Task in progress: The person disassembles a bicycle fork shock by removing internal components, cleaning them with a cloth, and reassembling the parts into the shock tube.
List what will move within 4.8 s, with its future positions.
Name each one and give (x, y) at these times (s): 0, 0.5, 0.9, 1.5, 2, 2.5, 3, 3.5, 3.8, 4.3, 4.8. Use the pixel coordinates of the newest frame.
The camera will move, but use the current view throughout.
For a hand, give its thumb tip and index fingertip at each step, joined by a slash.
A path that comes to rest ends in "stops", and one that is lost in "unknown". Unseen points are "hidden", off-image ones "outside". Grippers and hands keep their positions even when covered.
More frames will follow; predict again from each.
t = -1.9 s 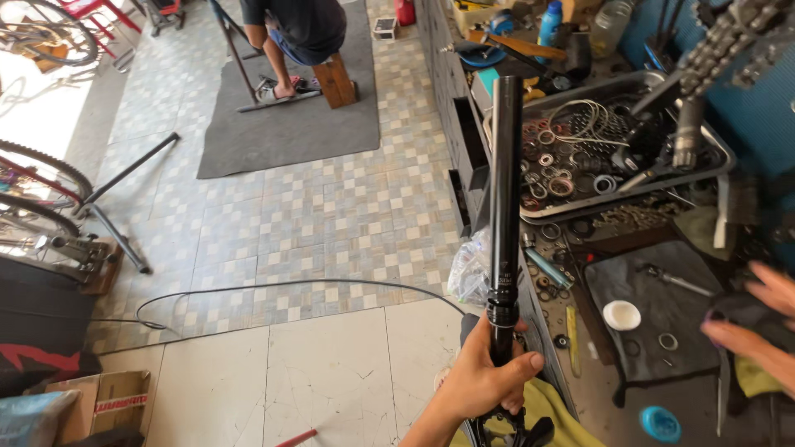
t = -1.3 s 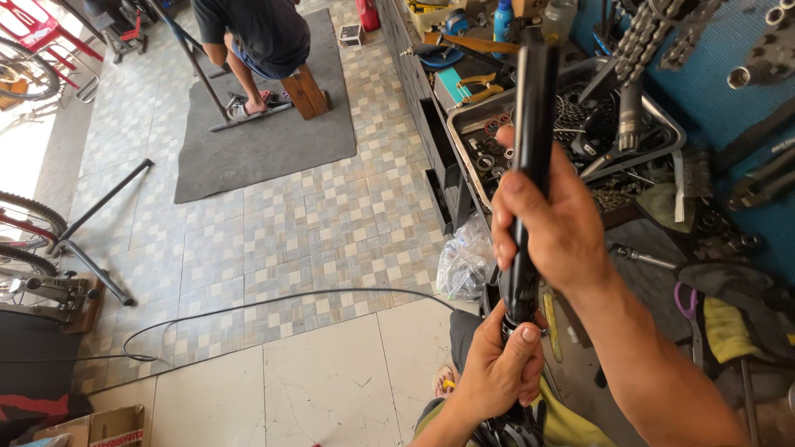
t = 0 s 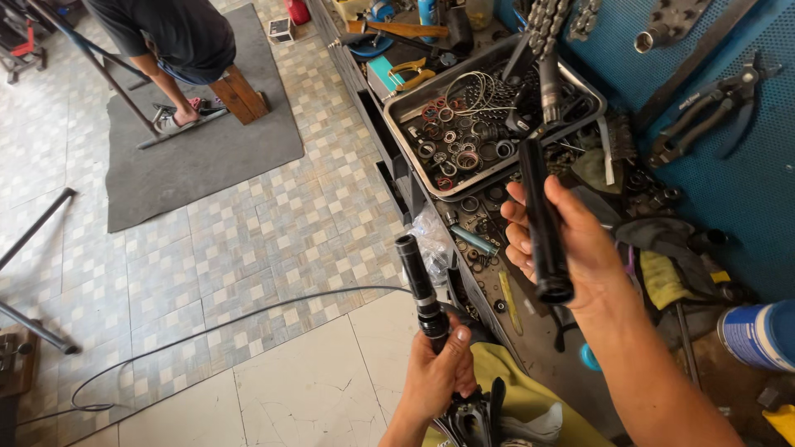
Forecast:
black dropper seatpost with saddle: (435, 325) (434, 326) (440, 327) (454, 326) (458, 328) (458, 326) (457, 325) (460, 328) (463, 328) (463, 332) (468, 334)
black outer tube: (544, 221) (573, 218) (626, 223) (581, 239) (590, 243) stops
small silver metal ring: (582, 284) (582, 284) (582, 284) (582, 284) (590, 284) (591, 290) (588, 294) (584, 294) (582, 290) (564, 288) (564, 288)
left hand: (464, 328)/(461, 333) (463, 329)/(460, 332) (467, 332)/(461, 336) (485, 334)/(473, 340) (490, 337)/(477, 347) (489, 336)/(477, 343) (489, 335)/(476, 345) (492, 339)/(474, 350) (494, 340)/(473, 353) (494, 346)/(474, 356) (498, 369)/(483, 323)
right hand: (553, 177)/(511, 190) (587, 182)/(546, 192) (606, 222)/(636, 202) (574, 245)/(586, 221) (591, 285)/(590, 275) (593, 288)/(596, 281) (591, 294)/(594, 286) (591, 295)/(592, 289) (595, 296)/(599, 288) (600, 280)/(590, 271) (501, 342)/(479, 309)

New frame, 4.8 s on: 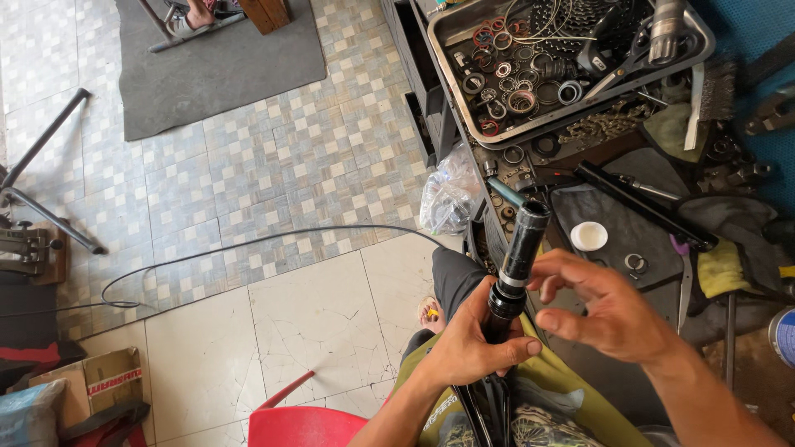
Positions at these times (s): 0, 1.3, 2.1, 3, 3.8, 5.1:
black dropper seatpost with saddle: (506, 302) (486, 316) (468, 331) (461, 329) (458, 327) (466, 315)
left hand: (537, 346)/(524, 291) (451, 313)/(492, 278) (511, 349)/(485, 287) (508, 341)/(481, 291) (501, 344)/(479, 289) (501, 334)/(480, 276)
right hand: (546, 318)/(523, 276) (491, 348)/(488, 319) (490, 350)/(466, 300) (494, 338)/(459, 300) (477, 348)/(458, 300) (484, 340)/(484, 308)

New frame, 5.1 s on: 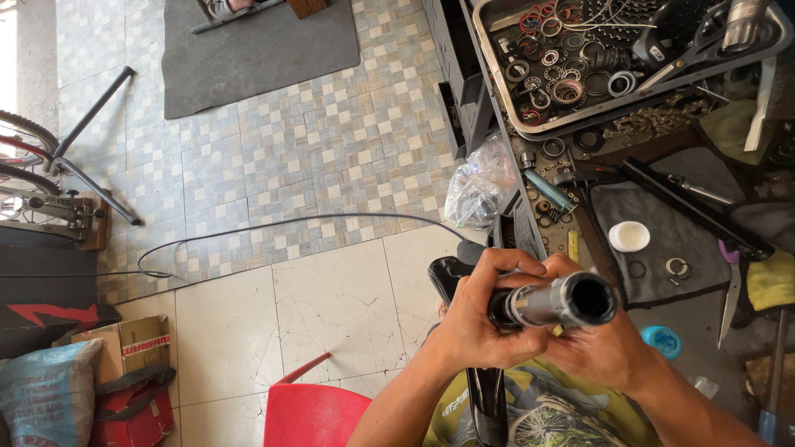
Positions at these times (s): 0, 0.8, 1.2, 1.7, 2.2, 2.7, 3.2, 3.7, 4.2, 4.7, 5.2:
black dropper seatpost with saddle: (507, 308) (546, 263) (561, 276) (597, 289) (605, 298) (607, 302) (634, 274) (611, 252) (594, 232) (630, 192) (626, 181)
left hand: (545, 329)/(527, 269) (568, 291)/(527, 264) (581, 300)/(539, 265) (621, 316)/(582, 270) (628, 323)/(589, 273) (626, 334)/(599, 277) (646, 301)/(616, 255) (630, 279)/(609, 240) (582, 248)/(581, 224) (617, 183)/(653, 147) (608, 149)/(613, 140)
right hand: (522, 334)/(525, 302) (638, 230)/(650, 201) (629, 268)/(624, 218) (677, 294)/(656, 238) (678, 318)/(652, 254) (687, 328)/(669, 282) (694, 299)/(704, 258) (698, 249)/(714, 238) (707, 224)/(699, 214) (701, 230)/(695, 194) (679, 234)/(705, 204)

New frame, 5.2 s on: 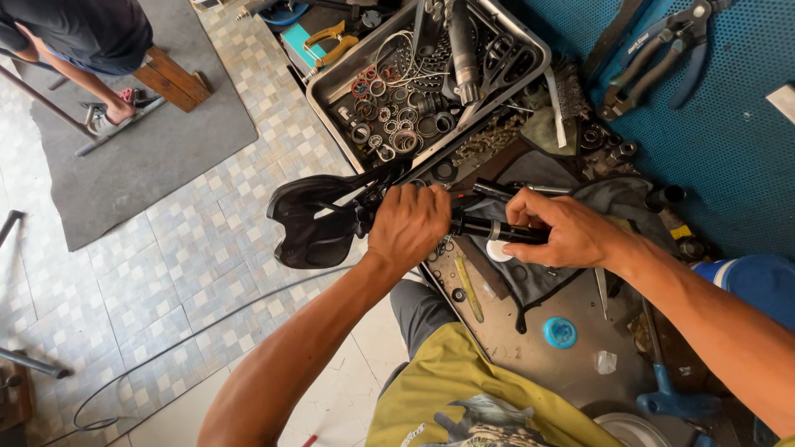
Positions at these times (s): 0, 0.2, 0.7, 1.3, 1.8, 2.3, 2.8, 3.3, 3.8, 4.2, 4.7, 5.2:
black dropper seatpost with saddle: (452, 222) (456, 222) (459, 218) (440, 217) (444, 214) (416, 233) (407, 236) (417, 245) (422, 277) (445, 303) (453, 335) (451, 350)
left hand: (428, 201)/(428, 192) (436, 199)/(431, 191) (440, 199)/(436, 185) (411, 208)/(412, 200) (422, 208)/(419, 203) (390, 228)/(390, 226) (385, 232)/(384, 231) (393, 245)/(390, 242) (440, 309)/(437, 309) (479, 330)/(465, 336) (479, 366)/(470, 371) (470, 384)/(473, 385)
right hand: (508, 254)/(518, 222) (504, 254)/(521, 223) (494, 247)/(533, 225) (527, 215)/(524, 215) (476, 250)/(474, 200) (506, 250)/(505, 221) (514, 251)/(507, 204) (510, 252)/(505, 213) (513, 230)/(521, 179) (511, 229)/(529, 189) (551, 255)/(511, 242) (544, 273)/(521, 241)

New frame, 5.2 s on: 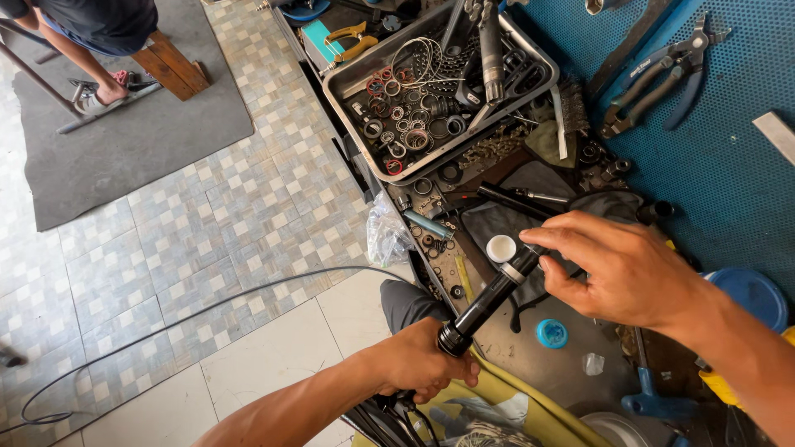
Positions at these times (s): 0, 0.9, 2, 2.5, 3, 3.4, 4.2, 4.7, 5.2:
black dropper seatpost with saddle: (455, 338) (463, 331) (474, 341) (471, 341) (471, 340) (473, 338) (472, 340) (479, 344) (478, 344)
left hand: (470, 374)/(471, 376) (480, 357)/(471, 368) (506, 377)/(507, 372) (499, 376)/(502, 368) (502, 374)/(504, 367) (503, 374)/(505, 367) (503, 372)/(504, 367) (510, 380)/(509, 374) (509, 380)/(509, 375)
right hand: (548, 265)/(529, 234) (553, 245)/(537, 221) (544, 243)/(512, 214) (514, 260)/(511, 212) (536, 243)/(516, 215) (538, 239)/(523, 211) (527, 264)/(552, 230) (535, 245)/(528, 259) (541, 268)/(520, 215)

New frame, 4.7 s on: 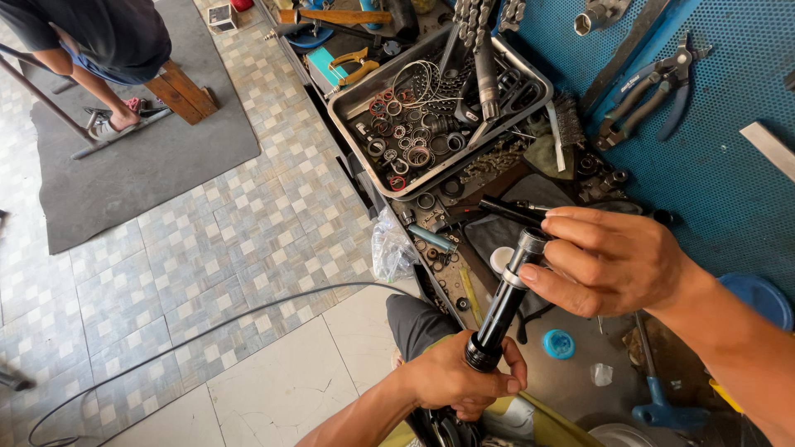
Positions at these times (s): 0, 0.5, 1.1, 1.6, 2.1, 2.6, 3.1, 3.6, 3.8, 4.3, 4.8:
black dropper seatpost with saddle: (483, 351) (482, 352) (480, 331) (523, 333) (537, 319) (543, 318) (545, 321) stops
left hand: (515, 387)/(514, 382) (514, 388)/(514, 383) (477, 299)/(490, 272) (533, 295)/(536, 283) (545, 251)/(546, 218) (565, 254)/(562, 236) (568, 258)/(565, 237) (565, 259)/(563, 244) (567, 258)/(563, 234) (584, 256)/(568, 228) (592, 255)/(571, 225)
right hand: (535, 253)/(527, 266) (541, 276)/(518, 224) (510, 263)/(495, 241) (545, 257)/(531, 228) (568, 261)/(557, 214) (590, 262)/(579, 220) (606, 256)/(596, 237) (588, 264)/(597, 242) (592, 264)/(594, 240) (599, 254)/(601, 227) (604, 249)/(605, 224)

